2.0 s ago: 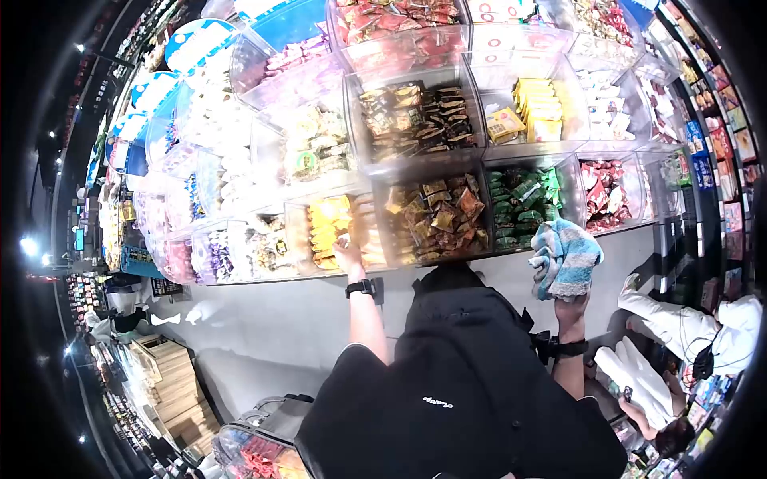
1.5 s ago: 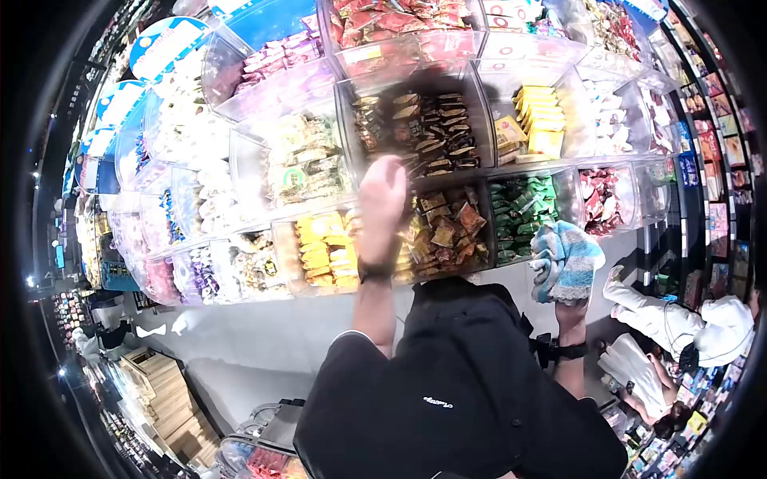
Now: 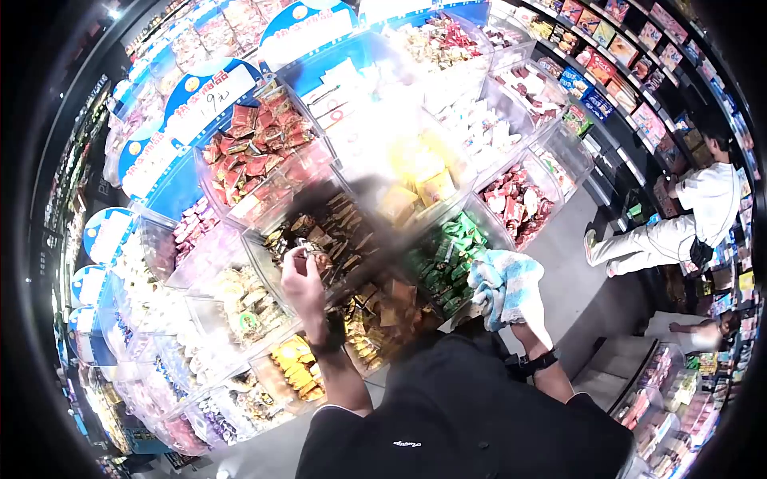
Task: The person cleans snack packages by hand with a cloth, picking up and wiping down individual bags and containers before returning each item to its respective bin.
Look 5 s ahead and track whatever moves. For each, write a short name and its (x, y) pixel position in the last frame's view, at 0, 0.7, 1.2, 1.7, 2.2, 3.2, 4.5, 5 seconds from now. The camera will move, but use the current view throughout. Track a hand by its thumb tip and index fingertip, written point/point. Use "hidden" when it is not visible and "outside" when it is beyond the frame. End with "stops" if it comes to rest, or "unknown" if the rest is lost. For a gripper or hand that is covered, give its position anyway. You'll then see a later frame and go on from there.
blue and white striped cloth: (508, 289) (467, 292) (475, 271) (466, 277) (458, 268) (445, 270) (498, 258) (573, 225)
black and gold snack packet: (308, 253) (446, 293) (456, 285) (442, 281) (432, 286) (416, 300) (326, 236) hidden
left hand: (309, 258)/(304, 252) (455, 310)/(442, 277) (469, 309)/(461, 277) (453, 301)/(442, 272) (430, 293)/(428, 278) (412, 296)/(403, 280) (340, 268)/(331, 259) (477, 264)/(467, 259)
right hand: (517, 276)/(500, 267) (463, 305)/(458, 283) (475, 280)/(469, 274) (469, 287)/(465, 269) (467, 284)/(461, 267) (458, 291)/(448, 268) (525, 253)/(501, 244) (588, 231)/(578, 214)

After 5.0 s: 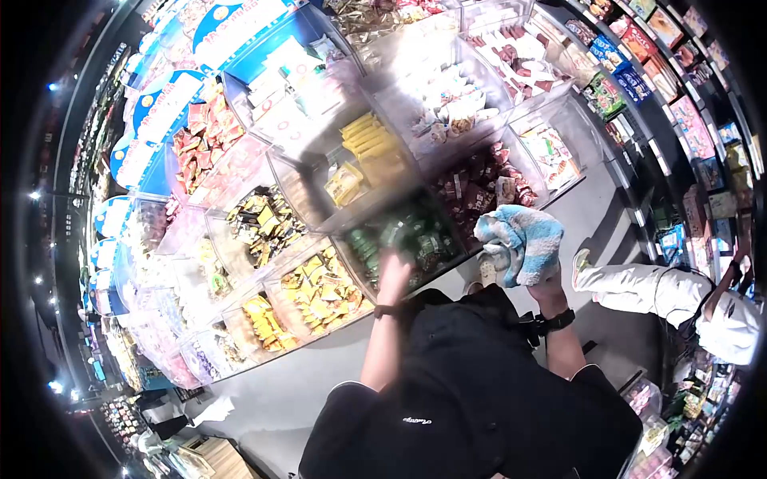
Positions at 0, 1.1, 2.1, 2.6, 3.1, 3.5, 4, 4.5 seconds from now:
blue and white striped cloth: (520, 244) (561, 225) (472, 202) (488, 192) (487, 195) (538, 200) (561, 214) (585, 204)
green snack packet: hidden (403, 240) (435, 211) (454, 211) (441, 195) hidden hidden hidden
left hand: (410, 259)/(403, 251) (416, 247)/(401, 242) (444, 234)/(433, 203) (454, 232)/(454, 206) (440, 217)/(440, 192) (391, 227)/(388, 223) (397, 225)/(394, 219) (487, 205)/(469, 196)
right hand: (536, 259)/(534, 229) (582, 238)/(571, 215) (498, 212)/(473, 195) (512, 202)/(487, 189) (507, 198)/(493, 181) (572, 216)/(552, 199) (557, 240)/(562, 220) (603, 222)/(592, 208)

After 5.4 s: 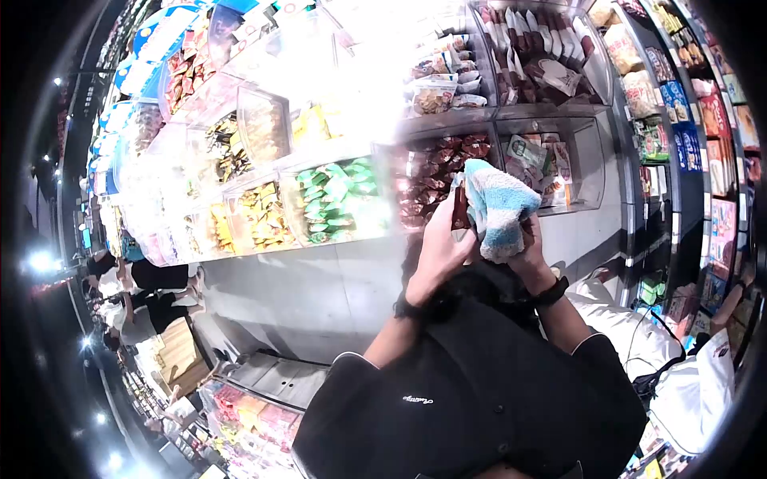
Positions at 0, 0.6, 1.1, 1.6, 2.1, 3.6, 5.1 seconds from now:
blue and white striped cloth: (499, 207) (504, 218) (505, 234) (543, 211) (583, 213) (556, 237) (595, 248)
dark red snack packet: (460, 205) (466, 225) (487, 218) (507, 211) (528, 219) (513, 225) (416, 167)
left hand: (473, 222)/(464, 192) (491, 240)/(481, 211) (464, 210)/(493, 208) (510, 214)/(513, 197) (521, 221)/(520, 194) (523, 244)/(537, 202) (450, 191)/(436, 182)
right hand: (512, 215)/(504, 192) (518, 230)/(510, 202) (517, 250)/(504, 217) (552, 221)/(551, 197) (597, 236)/(594, 205) (569, 253)/(563, 219) (607, 269)/(609, 252)

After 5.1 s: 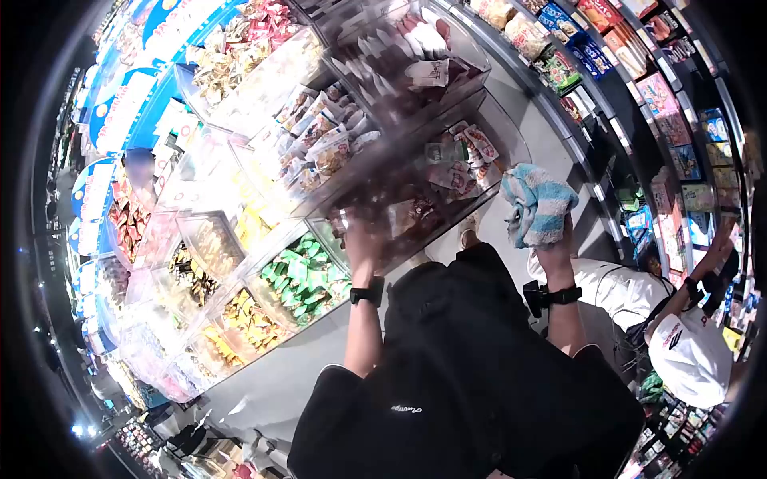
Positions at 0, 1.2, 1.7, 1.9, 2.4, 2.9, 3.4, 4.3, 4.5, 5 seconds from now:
blue and white striped cloth: (538, 205) (594, 157) (565, 134) (563, 128) (585, 138) (587, 129) (577, 139) (549, 164) (538, 141) (550, 133)
white and green snack pouch: (446, 153) (432, 156) (519, 130) (544, 130) (572, 126) (578, 122) (555, 126) (523, 135) (534, 136) (532, 134)
left hand: (385, 228)/(370, 226) (447, 163)/(442, 148) (528, 146)/(525, 140) (558, 148)/(551, 134) (565, 125)/(551, 115) (588, 144)/(550, 96) (568, 139)/(528, 107) (525, 132)/(491, 113) (538, 131)/(510, 114) (532, 131)/(521, 117)
right hand: (559, 215)/(553, 199) (610, 168)/(599, 156) (576, 140)/(568, 122) (572, 131)/(560, 116) (589, 142)/(572, 119) (594, 136)/(581, 115) (584, 142)/(566, 122) (556, 167)/(538, 154) (549, 148)/(534, 132) (561, 148)/(547, 119)

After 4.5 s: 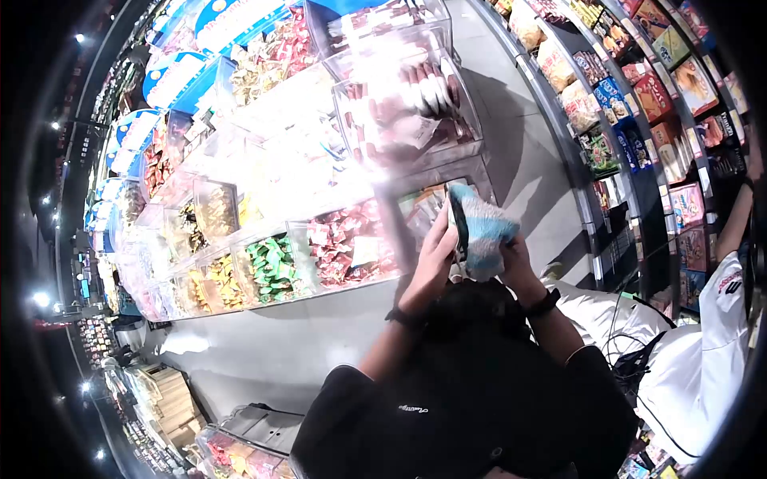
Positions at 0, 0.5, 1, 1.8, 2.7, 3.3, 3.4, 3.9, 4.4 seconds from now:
blue and white striped cloth: (482, 230) (487, 228) (504, 229) (542, 225) (562, 222) (463, 222) (450, 235) (458, 228) (474, 224)
white and green snack pouch: (457, 228) (460, 224) (463, 209) (446, 210) (430, 203) hidden hidden hidden hidden
white and brown snack bag: (411, 132) (411, 132) (411, 132) (411, 132) (419, 132) (431, 204) (431, 204) (432, 204) (444, 209)
left hand: (462, 224)/(456, 196) (460, 221)/(471, 201) (473, 223)/(460, 198) (448, 227)/(443, 214) (421, 150)/(420, 137) (454, 210)/(459, 193) (447, 217)/(460, 202) (440, 212)/(447, 195) (449, 223)/(458, 192)
right hand: (490, 240)/(482, 219) (492, 247)/(490, 212) (509, 235)/(500, 217) (550, 247)/(558, 226) (565, 251)/(566, 228) (471, 242)/(464, 221) (465, 257)/(450, 240) (477, 245)/(461, 230) (486, 237)/(477, 220)

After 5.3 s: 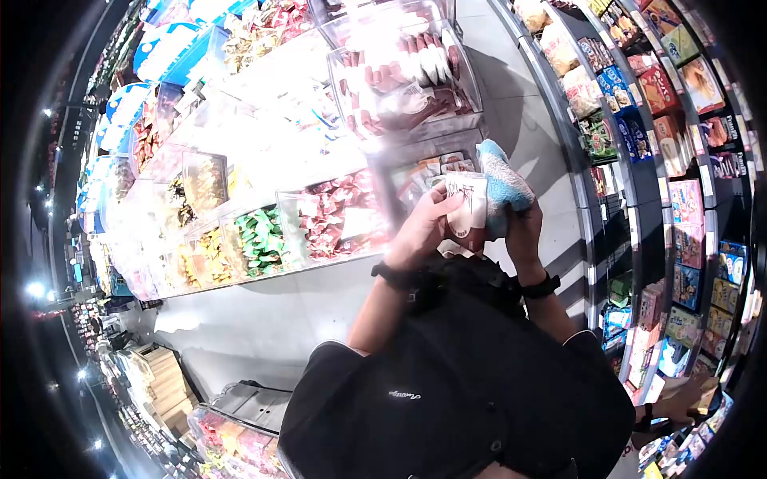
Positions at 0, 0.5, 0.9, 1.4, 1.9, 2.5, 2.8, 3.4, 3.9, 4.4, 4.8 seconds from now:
blue and white striped cloth: (505, 186) (529, 180) (474, 192) (522, 199) (526, 200) (461, 123) (443, 110) (418, 170) (387, 242) (242, 265) (232, 274)
white and brown snack bag: (466, 208) (468, 192) (447, 176) (400, 99) stops
dark red snack packet: hidden hidden hidden hidden hidden hidden hidden hidden (325, 228) (247, 260) hidden
left hand: (462, 193)/(471, 181) (457, 181)/(454, 161) (462, 175)/(466, 160) (388, 80)/(402, 65) (408, 141)/(396, 124) (495, 279)/(507, 275) (484, 295)/(505, 286) (349, 240)/(346, 230) (325, 238)/(323, 224) (244, 252)/(259, 238) (248, 275)/(250, 256)
right hand: (505, 199)/(506, 176) (536, 192)/(535, 170) (490, 210)/(479, 187) (531, 207)/(529, 189) (538, 208)/(532, 198) (486, 139)/(484, 120) (469, 129)/(470, 112) (429, 193)/(444, 168) (391, 259)/(401, 240) (254, 276)/(233, 263) (246, 281)/(225, 270)

